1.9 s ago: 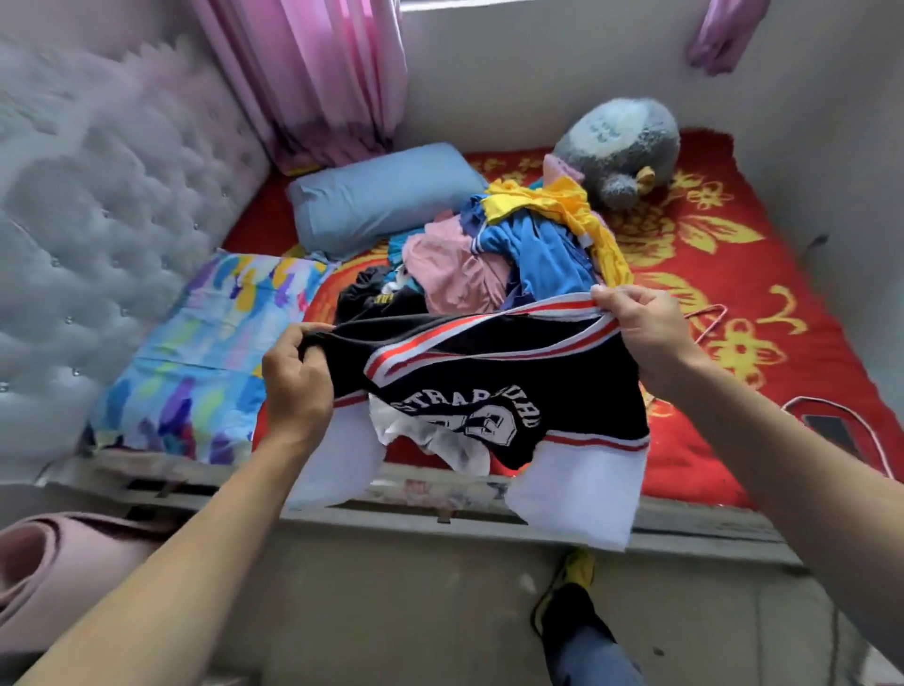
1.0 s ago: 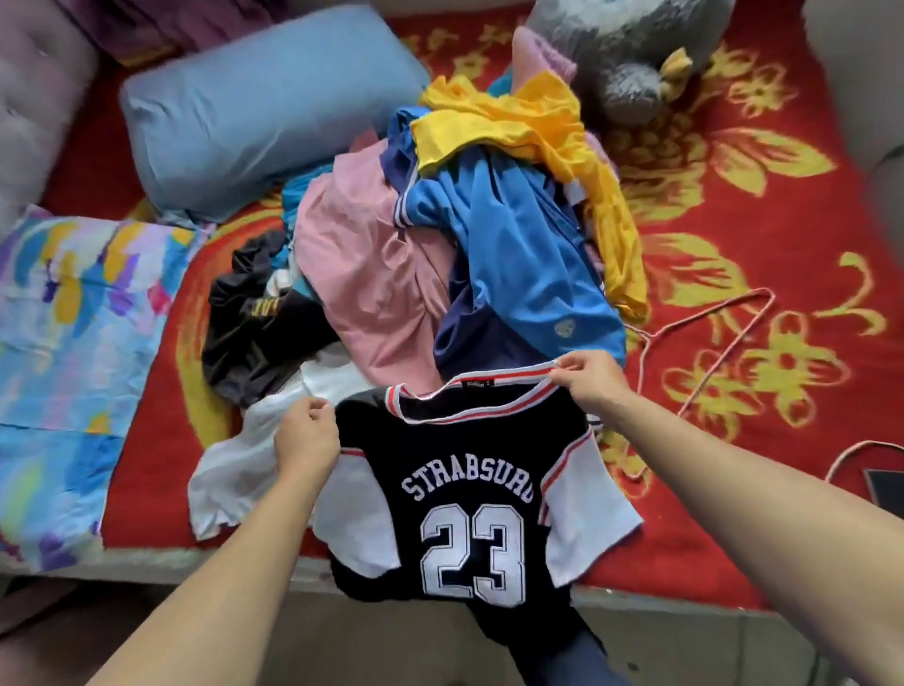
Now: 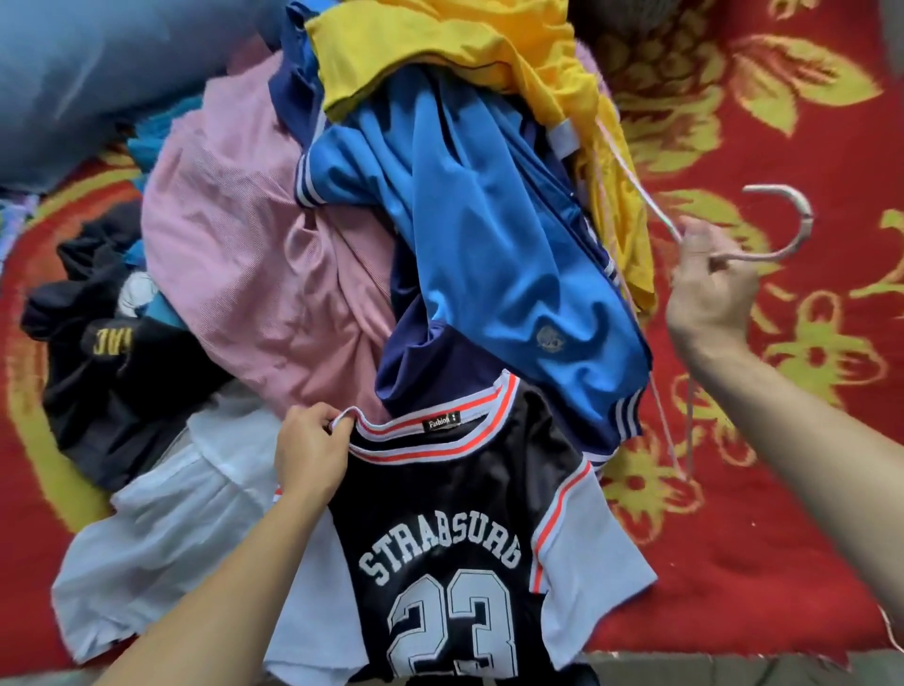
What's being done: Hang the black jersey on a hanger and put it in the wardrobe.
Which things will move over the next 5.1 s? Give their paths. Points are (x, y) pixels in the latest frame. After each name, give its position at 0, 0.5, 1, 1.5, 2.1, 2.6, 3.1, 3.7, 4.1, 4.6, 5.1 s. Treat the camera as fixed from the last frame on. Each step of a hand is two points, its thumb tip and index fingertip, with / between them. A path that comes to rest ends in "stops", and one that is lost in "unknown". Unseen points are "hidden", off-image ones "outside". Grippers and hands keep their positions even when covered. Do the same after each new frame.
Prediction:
black number 23 jersey: (445, 552) (436, 559) (427, 571) (425, 571) (423, 561) (428, 565) (436, 561) (435, 568) outside hidden hidden
pink hanger: (685, 276) (486, 367) (372, 436) (292, 445) (227, 483) (323, 468) (397, 435) (419, 435) outside hidden hidden
left hand: (346, 414)/(347, 424) (299, 429)/(308, 429) (308, 429)/(301, 459) (313, 409)/(303, 423) (238, 441)/(246, 456) (333, 443)/(334, 451) (322, 456)/(323, 463) (344, 443)/(335, 428) outside/(24, 613) unknown
right hand: (698, 217)/(673, 226) (457, 308)/(476, 341) (360, 415)/(373, 423) (388, 431)/(388, 437) (522, 436)/(511, 433) (427, 442)/(449, 429) (499, 430)/(492, 408) (438, 394)/(444, 407) (175, 588)/(272, 550) unknown

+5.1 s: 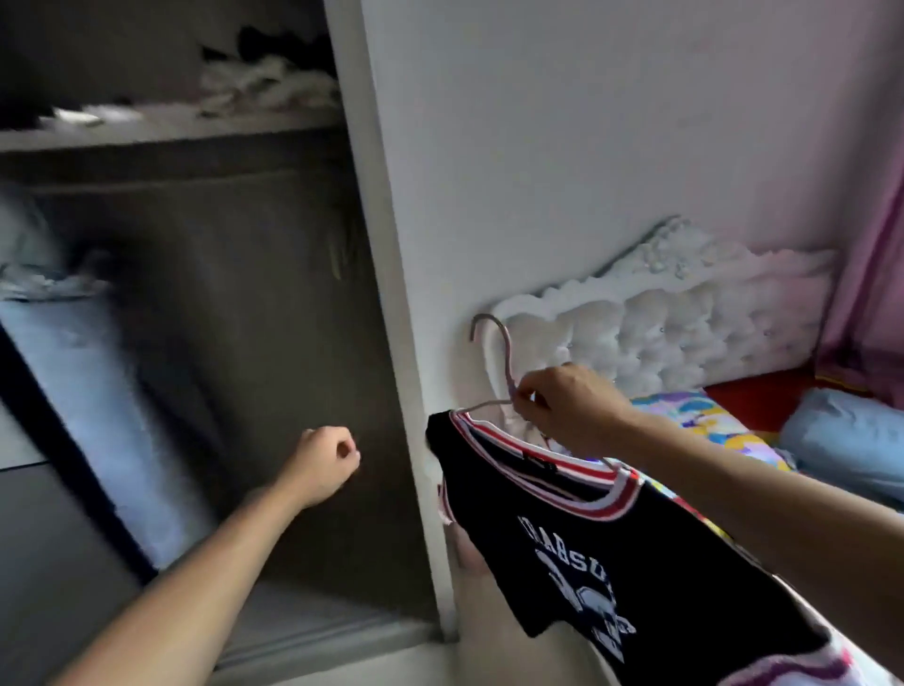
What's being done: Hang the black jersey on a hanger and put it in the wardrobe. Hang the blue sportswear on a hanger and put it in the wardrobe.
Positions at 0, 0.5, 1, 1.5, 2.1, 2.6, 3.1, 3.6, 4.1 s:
black number 23 jersey: (607, 573) (294, 460) (189, 345) (123, 317) (87, 301) (87, 301) (87, 301) (87, 301) hidden
pink hanger: (516, 413) (283, 343) (165, 259) (102, 228) (89, 234) (89, 234) (89, 234) hidden hidden
purple hanger: hidden hidden hidden hidden hidden (294, 217) (293, 213) (269, 270) (392, 434)
left hand: (357, 454)/(355, 462) (106, 431)/(99, 437) (70, 333)/(68, 337) (26, 271)/(25, 272) (83, 247)/(81, 245) (235, 266)/(233, 266) (238, 269)/(238, 269) (241, 313)/(244, 311) (352, 409)/(359, 408)
right hand: (514, 394)/(519, 402) (277, 333)/(279, 344) (164, 254)/(158, 257) (104, 218)/(95, 220) (134, 226)/(131, 228) (303, 209)/(308, 196) (292, 195)/(304, 201) (278, 252)/(284, 253) (394, 415)/(401, 443)

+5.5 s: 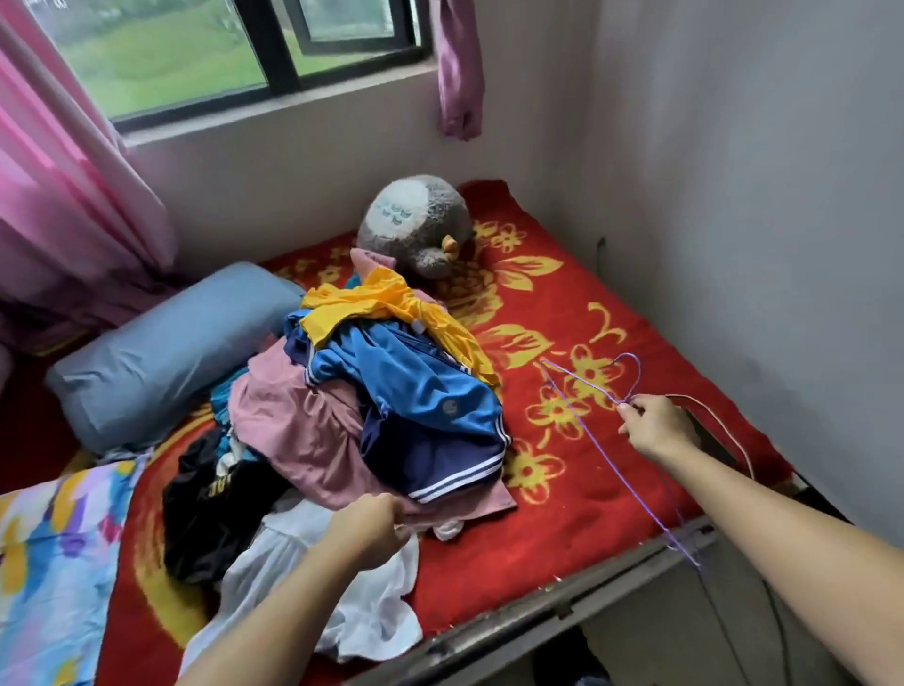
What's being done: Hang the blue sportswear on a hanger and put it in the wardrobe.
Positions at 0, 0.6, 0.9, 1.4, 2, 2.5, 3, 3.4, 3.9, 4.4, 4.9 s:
blue sports jacket: (410, 403) (410, 403) (410, 403) (394, 396) (386, 421) (372, 490) (355, 507) (406, 491) (413, 502) (415, 518) (383, 492)
purple hanger: (621, 431) (562, 418) stops
left hand: (409, 523)/(400, 517) (485, 450)/(479, 448) (497, 461)/(492, 440) (407, 477)/(402, 478) (382, 540)/(379, 529) (261, 627)/(238, 641) (50, 426)/(11, 442) (198, 322)/(175, 328) (295, 466)/(291, 462) (389, 479)/(364, 471) (305, 453)/(297, 442)
right hand: (620, 407)/(619, 427) (574, 406)/(571, 422) (580, 415)/(577, 412) (470, 406)/(456, 389) (439, 458)/(441, 450) (430, 565)/(430, 551) (317, 452)/(363, 460) (396, 316)/(409, 327) (377, 436)/(366, 434) (415, 412)/(391, 404) (368, 352)/(399, 356)

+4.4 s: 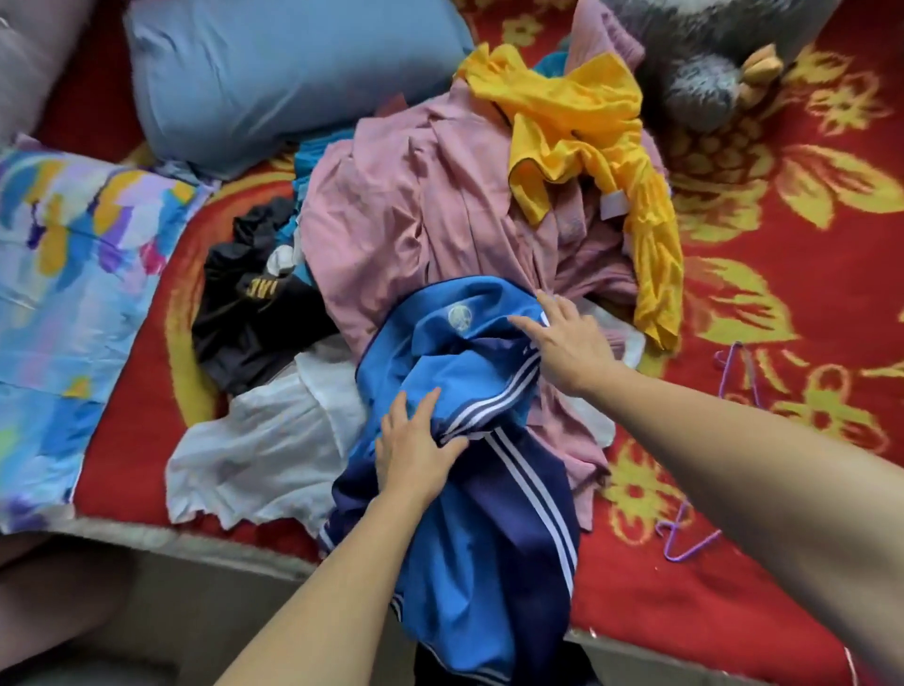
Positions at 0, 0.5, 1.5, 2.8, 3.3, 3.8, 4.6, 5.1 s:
blue sports jacket: (466, 474) (444, 476) outside (486, 488) (472, 479) (464, 480) (442, 480) (452, 471)
purple hanger: (720, 446) (720, 446) hidden (699, 425) (691, 348) (493, 362) (458, 352) (462, 349)
left hand: (461, 435)/(434, 395) (351, 387)/(345, 364) outside (440, 385)/(434, 373) (415, 342)/(416, 350) (423, 325)/(424, 331) (414, 325)/(409, 326) (422, 313)/(415, 316)
right hand: (544, 351)/(515, 315) (555, 268)/(607, 304) unknown

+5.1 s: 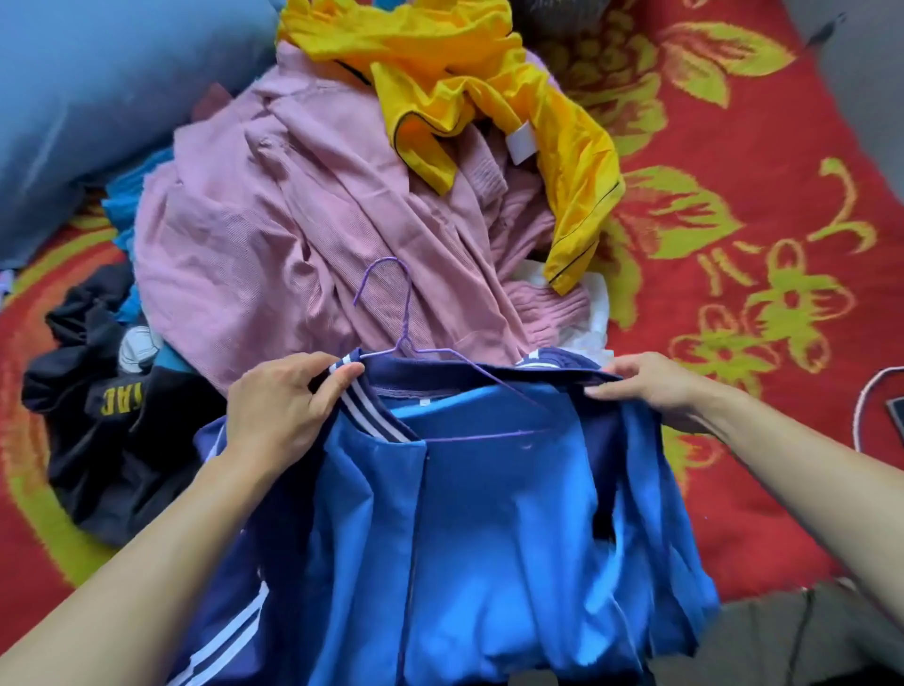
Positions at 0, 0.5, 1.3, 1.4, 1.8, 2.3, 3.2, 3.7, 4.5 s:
blue sports jacket: (466, 530) (483, 515) (462, 531) (465, 530) (459, 568) outside hidden hidden hidden
purple hanger: (424, 385) (453, 359) (467, 372) (474, 353) (477, 388) hidden hidden hidden hidden
left hand: (354, 361)/(346, 362) (392, 342)/(364, 382) (349, 364)/(357, 365) (369, 361)/(380, 362) (331, 383)/(328, 380) unknown
right hand: (587, 396)/(588, 396) (602, 306)/(595, 329) (504, 345)/(497, 341) (508, 336)/(502, 329) (483, 372)/(507, 405) unknown

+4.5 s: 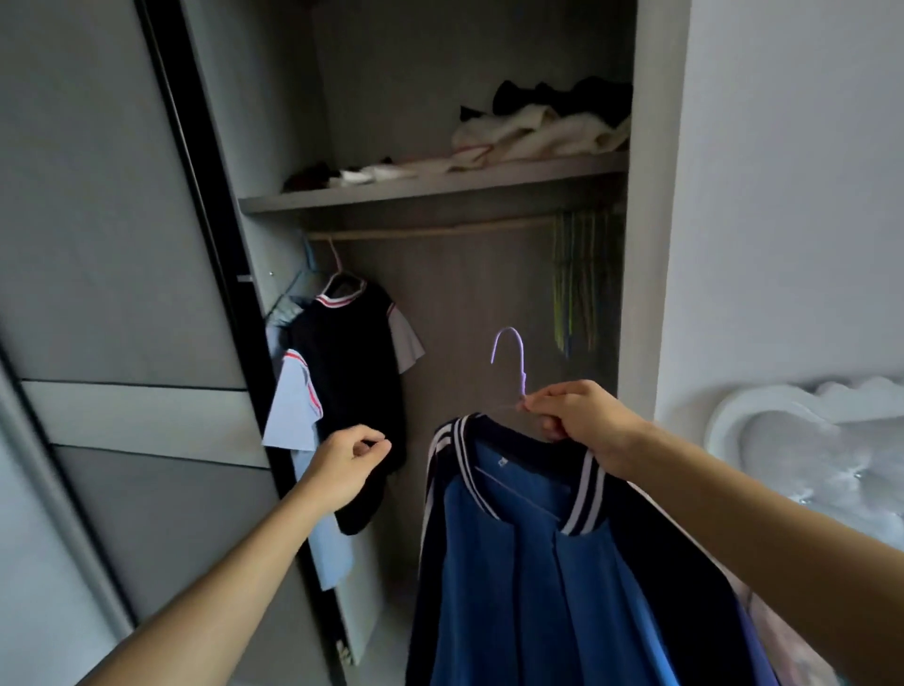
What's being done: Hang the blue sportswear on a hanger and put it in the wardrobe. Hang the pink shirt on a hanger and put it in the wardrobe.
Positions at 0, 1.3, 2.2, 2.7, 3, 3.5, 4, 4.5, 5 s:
blue sports jacket: (551, 580) (382, 379) (385, 342) (385, 342) (385, 342) (385, 342) hidden hidden hidden
purple hanger: (520, 410) (359, 270) (361, 266) (361, 266) (361, 266) hidden hidden hidden hidden
green hanger: hidden hidden (523, 277) (538, 282) (509, 289) (471, 341) outside hidden hidden
left hand: (388, 445)/(391, 442) (293, 305)/(292, 302) (426, 314)/(429, 317) (446, 305)/(450, 308) (431, 304)/(434, 309) (438, 338)/(439, 342) (566, 590)/(560, 587) outside unknown
right hand: (529, 401)/(520, 415) (361, 266)/(353, 266) (507, 270)/(518, 261) (547, 266)/(558, 262) (521, 249)/(535, 249) (491, 326)/(487, 331) outside unknown

